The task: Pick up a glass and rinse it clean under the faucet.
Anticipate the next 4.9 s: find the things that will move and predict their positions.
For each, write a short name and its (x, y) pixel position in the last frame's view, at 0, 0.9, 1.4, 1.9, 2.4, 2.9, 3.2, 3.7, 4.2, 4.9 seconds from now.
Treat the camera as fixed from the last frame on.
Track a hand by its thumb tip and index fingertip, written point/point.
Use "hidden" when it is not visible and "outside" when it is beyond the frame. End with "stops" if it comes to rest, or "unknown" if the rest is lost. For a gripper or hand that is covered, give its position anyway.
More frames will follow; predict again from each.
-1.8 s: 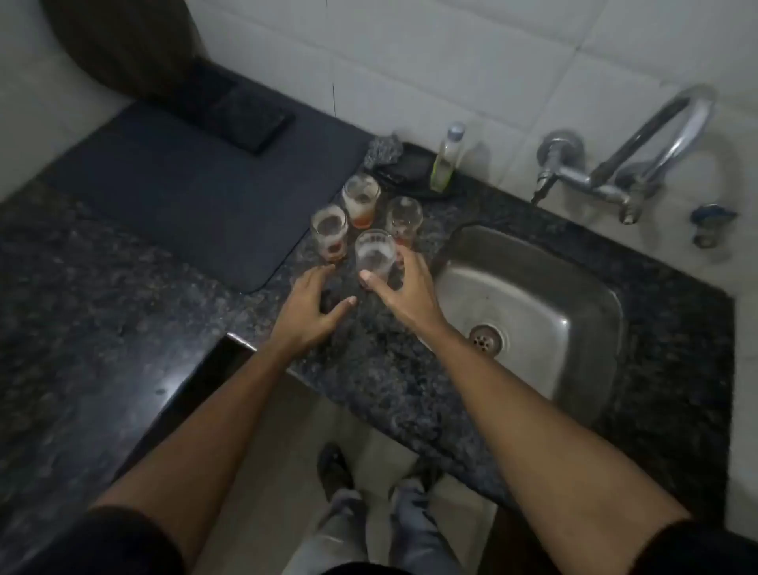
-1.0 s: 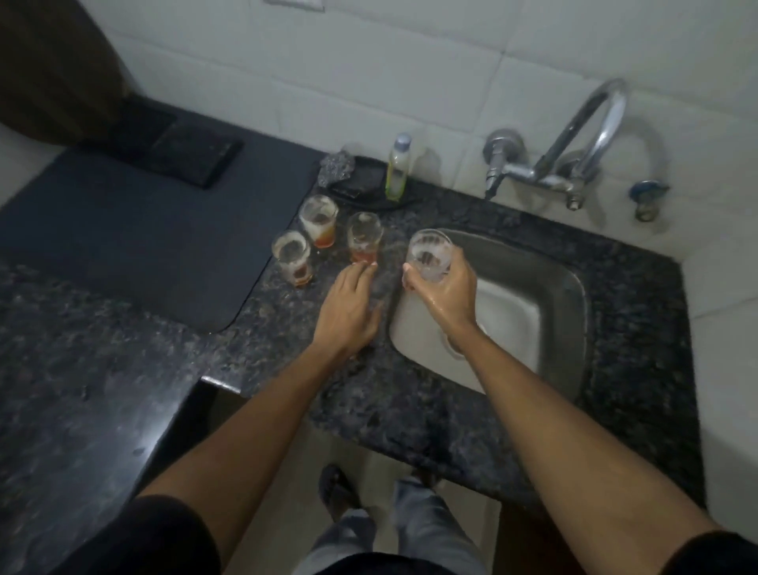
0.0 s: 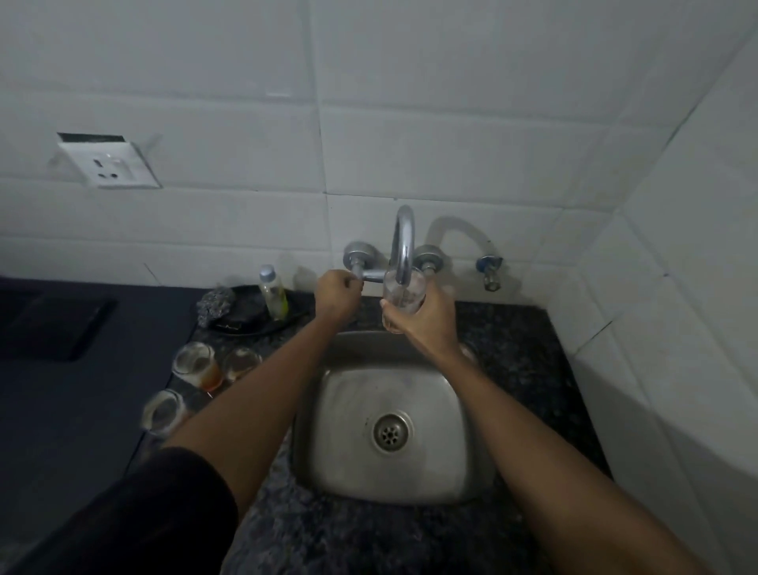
clear ribbed drinking glass: (402, 296) (396, 307) (393, 305) (393, 302) (393, 305) (392, 304) (391, 305) (387, 308) (393, 307) (391, 321)
left hand: (351, 286)/(353, 302) (390, 288)/(414, 298) (386, 276)/(401, 292) (381, 270)/(397, 286) (389, 281)/(405, 296) (378, 282)/(394, 293) (372, 289)/(389, 298) (381, 289)/(398, 300) (379, 287)/(398, 299) (378, 291)/(362, 291)
right hand: (382, 301)/(405, 283) (381, 323)/(404, 288) (409, 331)/(388, 309) (381, 321)/(375, 322) (396, 329)/(378, 309) (375, 316)/(365, 312) (374, 325)/(362, 317) (377, 327)/(382, 320) (371, 325)/(369, 325) (404, 316)/(389, 317)

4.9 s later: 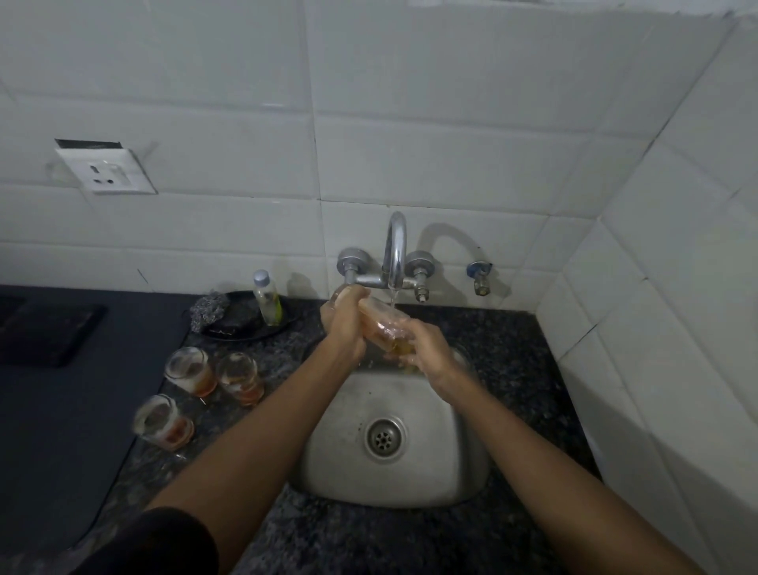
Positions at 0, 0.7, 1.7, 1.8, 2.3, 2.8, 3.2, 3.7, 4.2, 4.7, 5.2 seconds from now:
clear ribbed drinking glass: (384, 325) (363, 296) (380, 319) (377, 321) (384, 325) (376, 322) (380, 323) (384, 315) (382, 325) (378, 320) (376, 320)
left hand: (371, 295)/(355, 296) (368, 267)/(342, 265) (373, 286)/(388, 298) (370, 286)/(395, 302) (380, 285)/(392, 300) (369, 283)/(387, 302) (376, 279)/(399, 301) (377, 280)/(388, 293) (379, 287)/(395, 304) (378, 288)/(373, 303) (367, 283)/(375, 293)
right hand: (397, 320)/(382, 320) (391, 330)/(387, 292) (391, 309)/(384, 290) (391, 310)/(383, 291) (387, 321)/(382, 301) (387, 318)/(376, 304) (382, 319)/(375, 304) (397, 313)/(394, 296) (382, 325)/(375, 301) (382, 323)/(378, 295) (390, 331)/(375, 331)

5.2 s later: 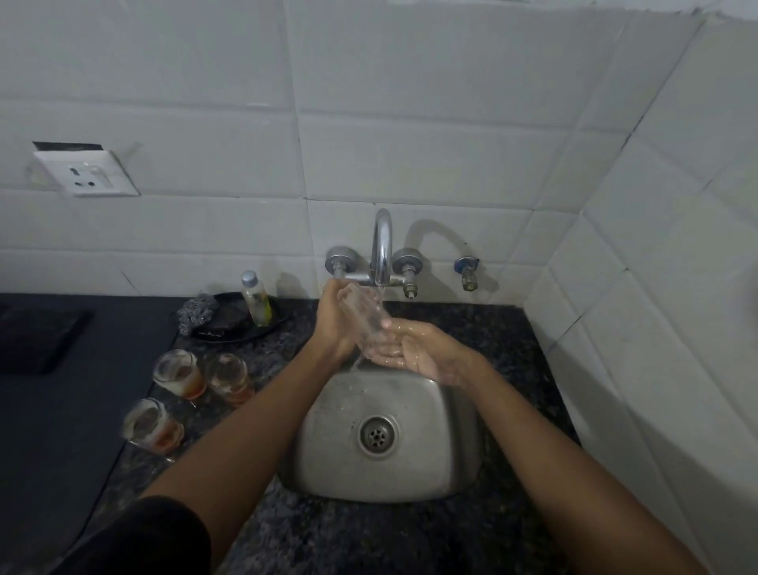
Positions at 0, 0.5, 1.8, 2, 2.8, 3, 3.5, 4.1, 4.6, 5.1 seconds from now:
clear ribbed drinking glass: (365, 317) (394, 334) (389, 323) (394, 325) (396, 316) (393, 321) (392, 316) (384, 327) (377, 323) (371, 319)
left hand: (355, 281)/(363, 291) (372, 336)/(383, 296) (372, 333)/(384, 297) (373, 332)/(386, 297) (374, 322)/(382, 300) (378, 324)/(383, 299) (375, 326)/(382, 300) (371, 335)/(391, 313) (367, 312)/(387, 318) (368, 315)/(385, 310)
right hand: (379, 327)/(365, 328) (387, 333)/(389, 326) (379, 341)/(390, 300) (378, 339)/(395, 298) (379, 330)/(401, 299) (380, 340)/(395, 296) (380, 328)/(399, 297) (387, 343)/(383, 307) (379, 349)/(378, 332) (389, 329)/(376, 325)

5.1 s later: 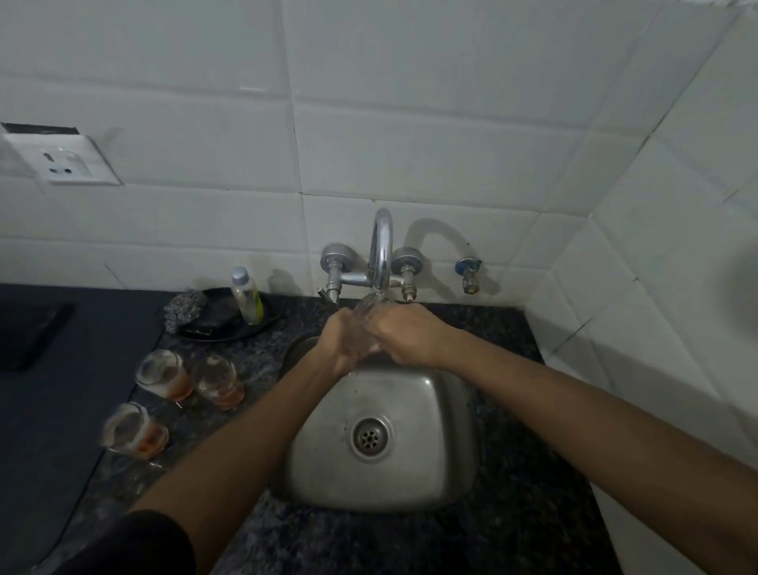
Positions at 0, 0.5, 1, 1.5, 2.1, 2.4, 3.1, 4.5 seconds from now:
right hand: (386, 335)/(372, 331) (377, 342)/(373, 334) (401, 332)/(393, 332) (375, 347)/(376, 330) (388, 349)/(387, 346) (400, 343)/(393, 339) (375, 338)/(372, 341) (381, 345)/(365, 332)

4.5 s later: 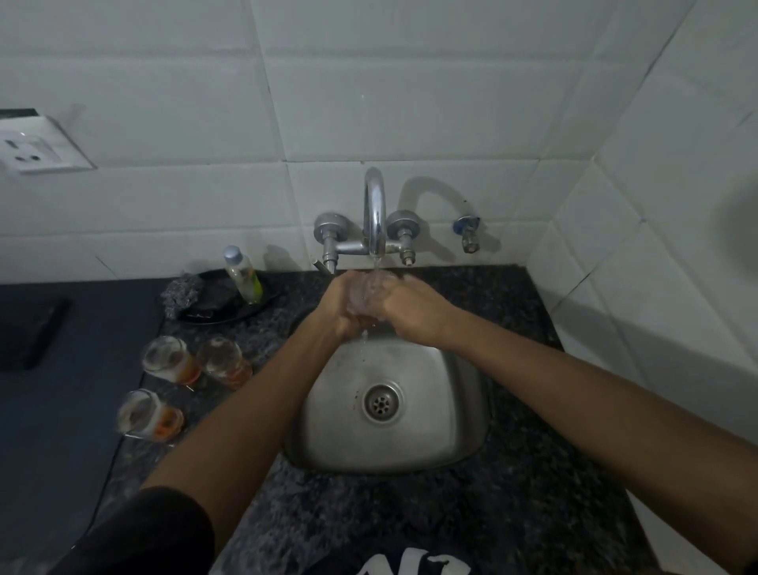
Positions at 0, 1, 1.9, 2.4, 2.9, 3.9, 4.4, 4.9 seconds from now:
clear ribbed drinking glass: (370, 294) (366, 306) (374, 305) (374, 304) (379, 313) (379, 330) (375, 336) (347, 339)
left hand: (367, 280)/(385, 285) (356, 251)/(365, 257) (336, 266)/(329, 270) (338, 270)/(331, 270) (334, 307)/(326, 289) (328, 329)/(316, 308) (322, 332)/(307, 310) (289, 334)/(272, 313)
right hand: (383, 312)/(366, 301) (355, 319)/(374, 299) (358, 329)/(369, 285) (360, 327)/(369, 287) (360, 332)/(380, 295) (356, 332)/(385, 294) (353, 342)/(381, 301) (325, 346)/(350, 302)

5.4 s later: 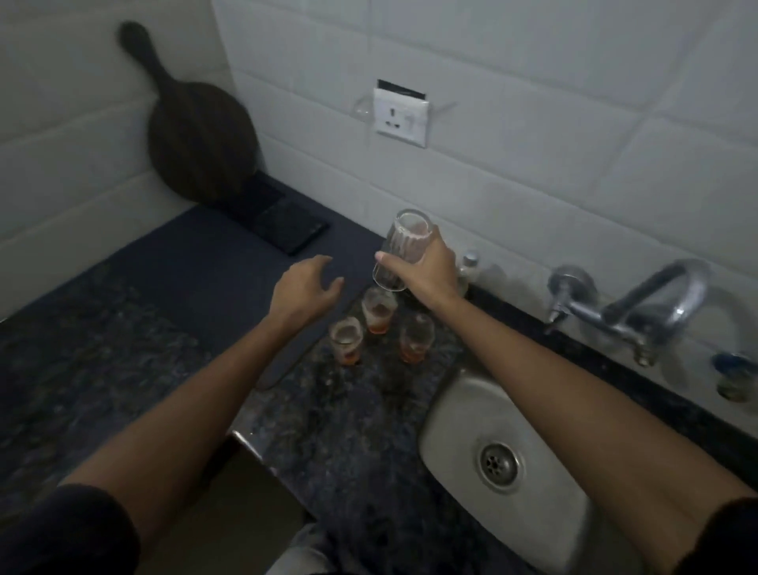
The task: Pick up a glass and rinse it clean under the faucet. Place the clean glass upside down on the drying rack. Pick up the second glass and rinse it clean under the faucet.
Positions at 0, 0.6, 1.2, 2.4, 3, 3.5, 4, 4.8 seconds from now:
clear ribbed drinking glass: (403, 250) (299, 183) (288, 187) (291, 198) stops
clear drinking glass with orange residue: (347, 340) (347, 340) (347, 340) (347, 340) (348, 339) (487, 387) (614, 382) (627, 359)
left hand: (342, 277)/(328, 255) (271, 252)/(251, 233) (266, 253)/(243, 236) (317, 329)/(309, 306) (326, 378)/(312, 343) (424, 362)/(416, 323) (569, 335)/(546, 317) (556, 311)/(551, 309)
right hand: (377, 255)/(410, 235) (284, 192)/(305, 178) (277, 198)/(295, 187) (347, 294)/(363, 284) (329, 348)/(356, 320) (465, 390)/(493, 380) (595, 379)/(627, 370) (618, 358)/(648, 354)

